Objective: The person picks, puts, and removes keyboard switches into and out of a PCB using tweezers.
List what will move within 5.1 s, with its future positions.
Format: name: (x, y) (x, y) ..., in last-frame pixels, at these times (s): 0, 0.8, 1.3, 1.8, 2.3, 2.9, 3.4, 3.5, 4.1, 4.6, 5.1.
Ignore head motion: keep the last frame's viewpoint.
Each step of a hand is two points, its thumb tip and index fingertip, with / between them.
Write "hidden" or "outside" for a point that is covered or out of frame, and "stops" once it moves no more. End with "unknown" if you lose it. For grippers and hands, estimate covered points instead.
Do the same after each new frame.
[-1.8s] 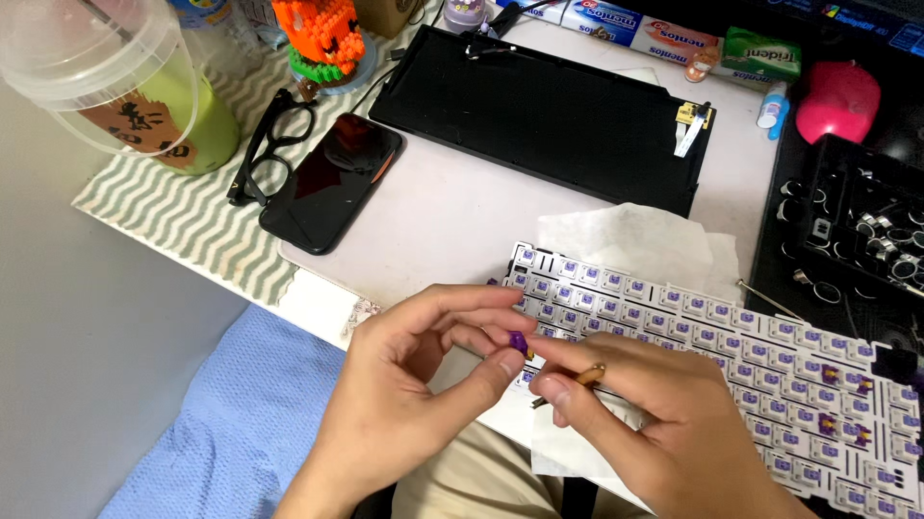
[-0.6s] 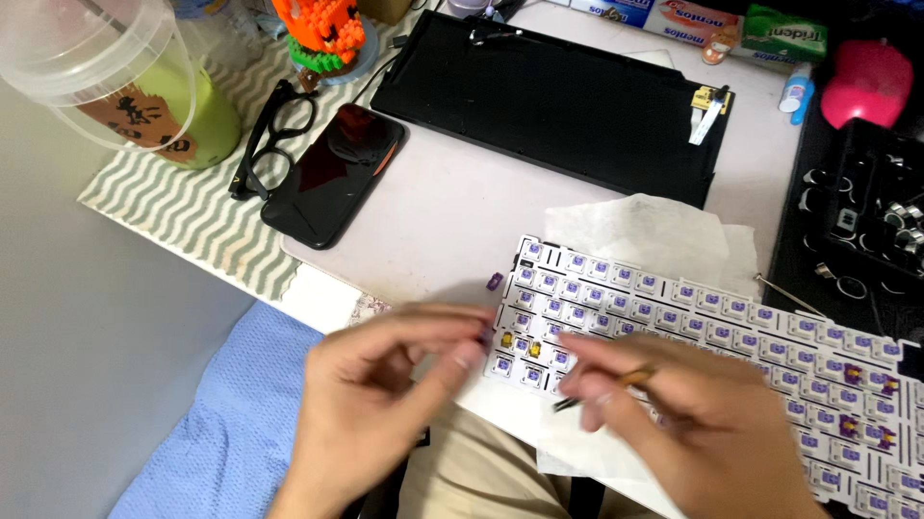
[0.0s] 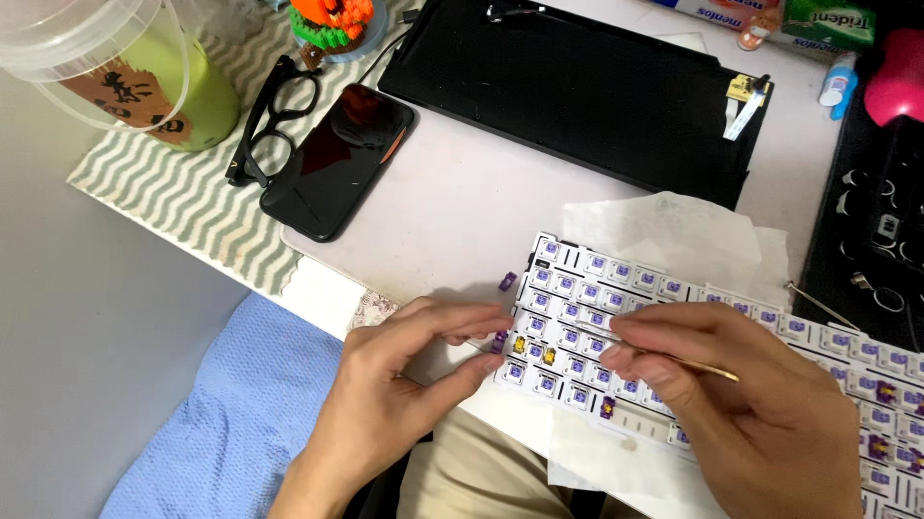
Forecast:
gold tweezers: (667, 359) (625, 384) (639, 395) (593, 376) (581, 374) (588, 374) (588, 371) (589, 371) (597, 369) (597, 372) (590, 373)
purple stabilizer housing: (500, 342) (497, 337) (492, 346) (490, 346) (491, 344) (506, 337) (517, 341) stops
left hand: (504, 360)/(506, 319) (497, 354)/(501, 316) (492, 372)/(488, 328) (493, 365)/(492, 335) (496, 365)/(492, 318) (509, 358)/(509, 317) (516, 358)/(523, 340) (520, 359)/(527, 341) (510, 355)/(525, 342) (515, 359)/(523, 333) (511, 360)/(523, 335)
right hand: (632, 353)/(612, 336) (598, 381)/(579, 352) (602, 386)/(585, 353) (567, 379)/(558, 351) (555, 378)/(546, 349) (567, 372)/(556, 354) (569, 373)/(559, 351) (570, 374)/(561, 350) (579, 374)/(570, 345) (580, 376)/(571, 346) (575, 381)/(563, 353)

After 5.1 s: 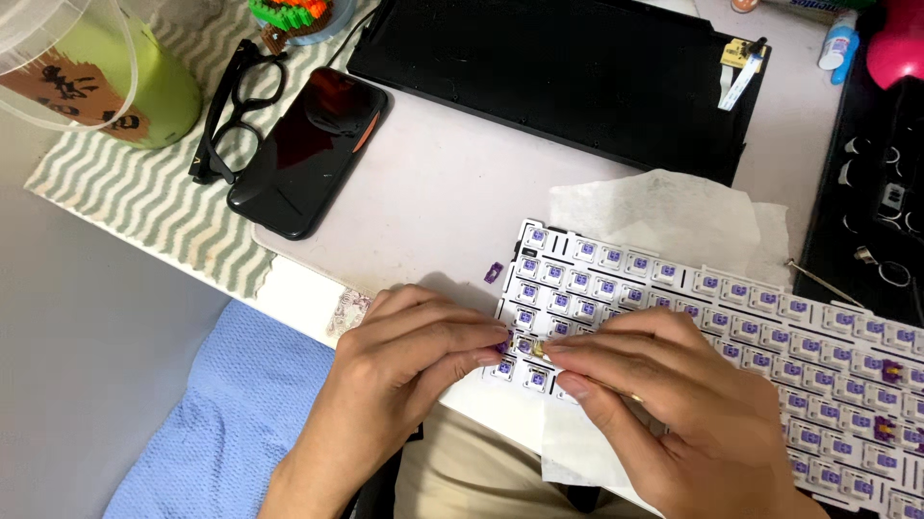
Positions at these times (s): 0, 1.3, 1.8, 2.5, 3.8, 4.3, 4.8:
gold tweezers: (580, 369) (566, 376) (631, 381) (627, 381) (637, 386) (601, 367) (626, 365)
left hand: (495, 359)/(507, 332) (496, 361)/(504, 346) (499, 359)/(517, 351) (507, 364)/(512, 342) (488, 352)/(463, 363) (503, 368)/(514, 342) (511, 361)/(521, 346)
right hand: (565, 378)/(551, 348) (548, 377)/(541, 353) (605, 385)/(594, 352) (605, 389)/(595, 365) (622, 394)/(597, 366) (577, 379)/(559, 344) (604, 384)/(584, 349)

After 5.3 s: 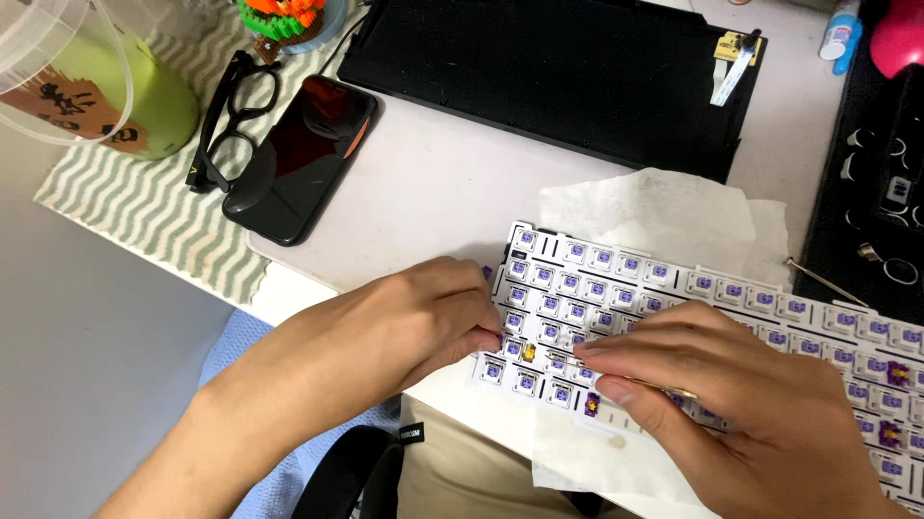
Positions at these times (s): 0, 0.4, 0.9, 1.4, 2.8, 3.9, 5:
gold tweezers: (622, 373) (626, 378) (623, 385) (612, 385) (532, 325) (596, 332) (598, 336)
left hand: (493, 344)/(498, 345) (434, 331)/(483, 348) (448, 357)/(489, 363) (486, 364)/(501, 350) (485, 366)/(496, 353) (474, 369)/(487, 364) (482, 367)/(509, 354)
right hand: (598, 391)/(579, 351) (597, 394)/(580, 356) (598, 397)/(577, 365) (586, 402)/(569, 363) (520, 338)/(505, 336) (584, 348)/(565, 323) (584, 351)/(560, 333)

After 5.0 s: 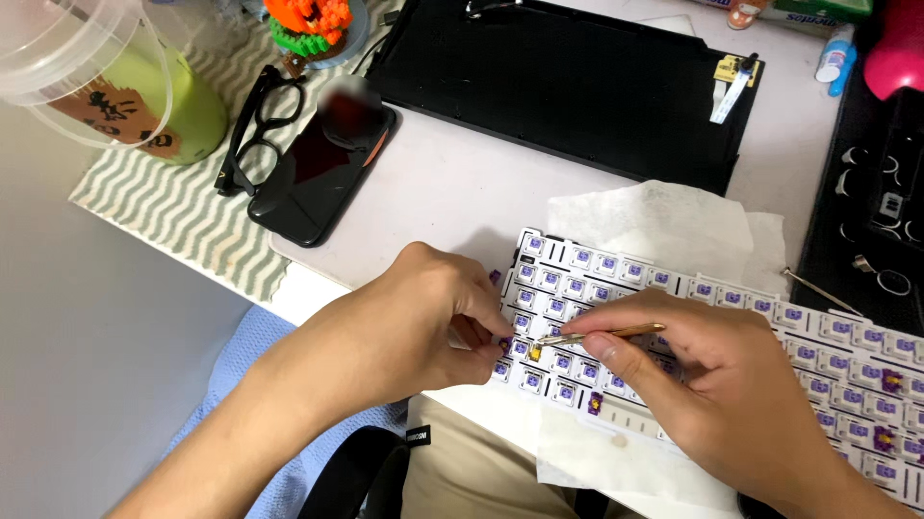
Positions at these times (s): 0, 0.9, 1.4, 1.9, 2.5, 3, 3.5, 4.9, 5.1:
gold tweezers: (601, 334) (598, 338) (600, 344) (583, 354) (591, 349) stops
purple stabilizer housing: (505, 346) (507, 345) (502, 346) (496, 344) (499, 344) (499, 345) (498, 347) (477, 354) (479, 353)
left hand: (490, 363)/(516, 351) (501, 363)/(520, 345) (484, 361)/(486, 338) (491, 356)/(502, 344) (491, 353)/(499, 347) (489, 356)/(506, 342) (492, 362)/(505, 343) (487, 386)/(469, 364) (490, 393)/(478, 345)
right hand: (588, 348)/(565, 332) (587, 349)/(566, 334) (591, 354)/(562, 337) (569, 365)/(545, 342) (577, 358)/(552, 339) (576, 360)/(552, 341) (577, 363)/(552, 343) (583, 359)/(561, 342) (583, 358)/(558, 343)

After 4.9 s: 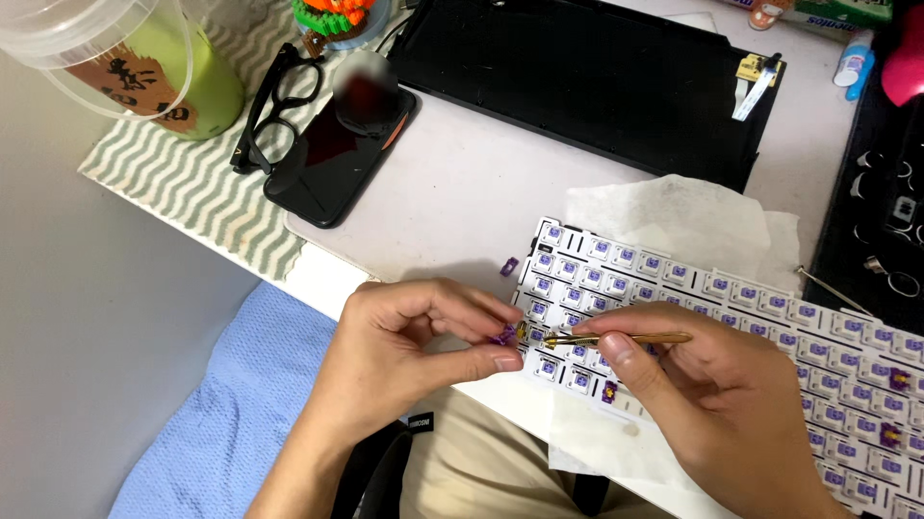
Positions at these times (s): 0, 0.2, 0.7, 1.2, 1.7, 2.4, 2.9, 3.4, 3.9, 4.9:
gold tweezers: (618, 339) (617, 339) (617, 341) (617, 341) (618, 342) (745, 315) (834, 328) (814, 343) (792, 355) (776, 366)
purple stabilizer housing: (505, 336) (506, 336) (509, 338) (511, 349) (511, 349) (496, 307) (476, 295) (490, 300) (493, 312) (484, 330)
left hand: (514, 368)/(497, 346) (516, 376)/(504, 328) (518, 379)/(508, 328) (522, 384)/(506, 338) (516, 373)/(513, 334) (495, 323)/(497, 302) (479, 320)/(479, 277) (499, 337)/(500, 285) (506, 340)/(504, 297) (514, 363)/(505, 316)
right hand: (607, 346)/(584, 330) (607, 345)/(582, 330) (607, 349)/(582, 333) (605, 350)/(583, 333) (608, 348)/(584, 332) (744, 309)/(709, 292) (828, 327)/(792, 302) (811, 344)/(774, 316) (788, 353)/(750, 332) (760, 363)/(732, 345)

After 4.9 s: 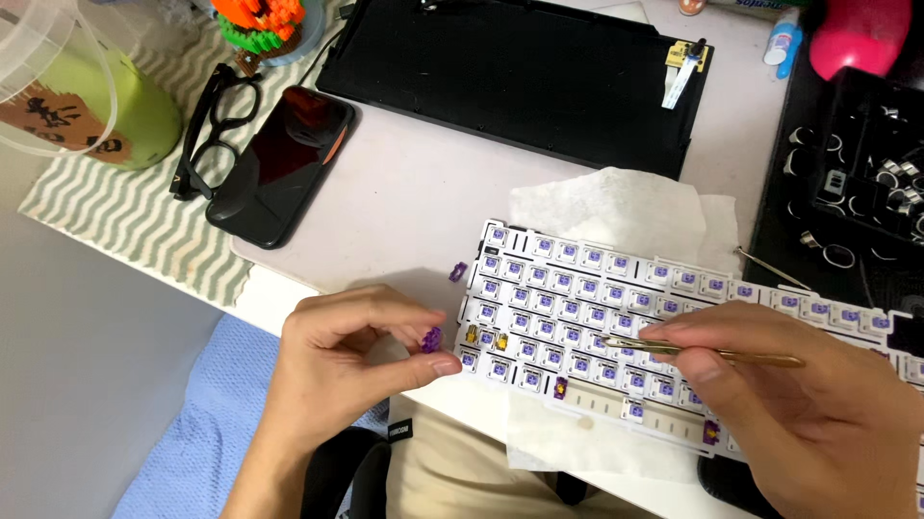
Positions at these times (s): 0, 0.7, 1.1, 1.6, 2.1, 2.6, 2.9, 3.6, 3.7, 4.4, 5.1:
gold tweezers: (703, 352) (555, 379) (547, 384) (544, 398) (537, 382) (744, 316) (749, 361) (753, 391) (742, 396) (610, 396) (569, 353)
purple stabilizer housing: (430, 339) (468, 349) (472, 352) (478, 363) (480, 359) (579, 353) (579, 353) (601, 349) (587, 369) (490, 363) (418, 342)
left hand: (456, 370)/(443, 325) (484, 383)/(459, 339) (482, 394)/(466, 332) (485, 403)/(469, 352) (472, 383)/(464, 351) (440, 356)/(440, 339) (526, 389)/(532, 359) (601, 371)/(591, 354) (589, 391)/(579, 359) (490, 381)/(486, 326) (423, 358)/(423, 329)
right hand: (688, 350)/(664, 334) (530, 384)/(511, 364) (520, 388)/(504, 380) (521, 415)/(503, 396) (525, 388)/(511, 383) (737, 315)/(710, 290) (727, 360)/(701, 345) (728, 391)/(711, 371) (716, 397)/(697, 374) (586, 396)/(574, 380) (552, 365)/(535, 333)

